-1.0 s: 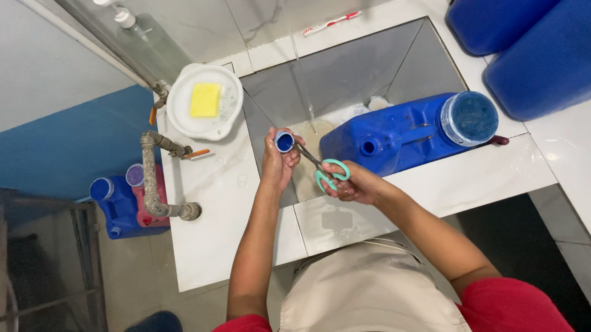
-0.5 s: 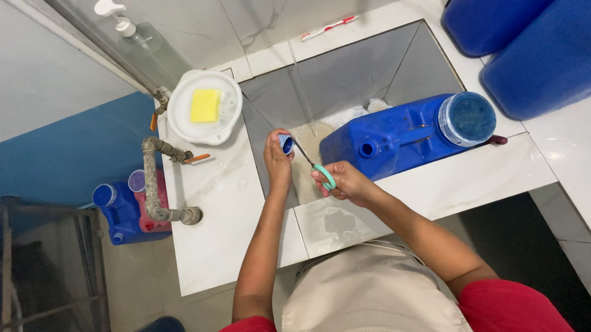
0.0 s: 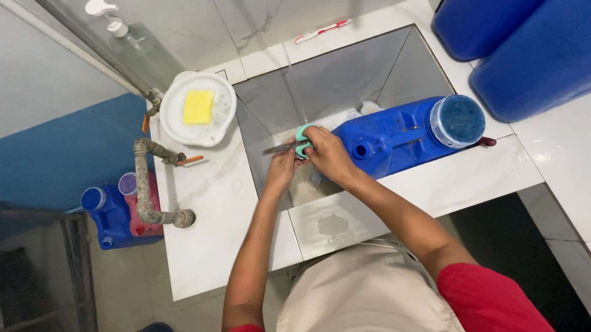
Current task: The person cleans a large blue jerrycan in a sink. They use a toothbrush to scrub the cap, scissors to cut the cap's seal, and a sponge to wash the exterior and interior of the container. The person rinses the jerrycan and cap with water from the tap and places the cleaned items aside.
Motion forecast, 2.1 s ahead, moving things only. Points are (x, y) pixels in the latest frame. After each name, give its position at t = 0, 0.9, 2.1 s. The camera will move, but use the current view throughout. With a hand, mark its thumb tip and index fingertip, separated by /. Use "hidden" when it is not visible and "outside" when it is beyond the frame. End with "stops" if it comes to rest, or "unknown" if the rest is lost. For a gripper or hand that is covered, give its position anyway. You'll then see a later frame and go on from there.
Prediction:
scissors with mint green handles: (293, 145) (291, 148) (319, 91)
left hand: (293, 146)/(300, 142) (295, 150)/(293, 142) (289, 134)/(287, 127)
right hand: (307, 146)/(306, 135) (305, 151)/(305, 142) (316, 104)/(317, 99)

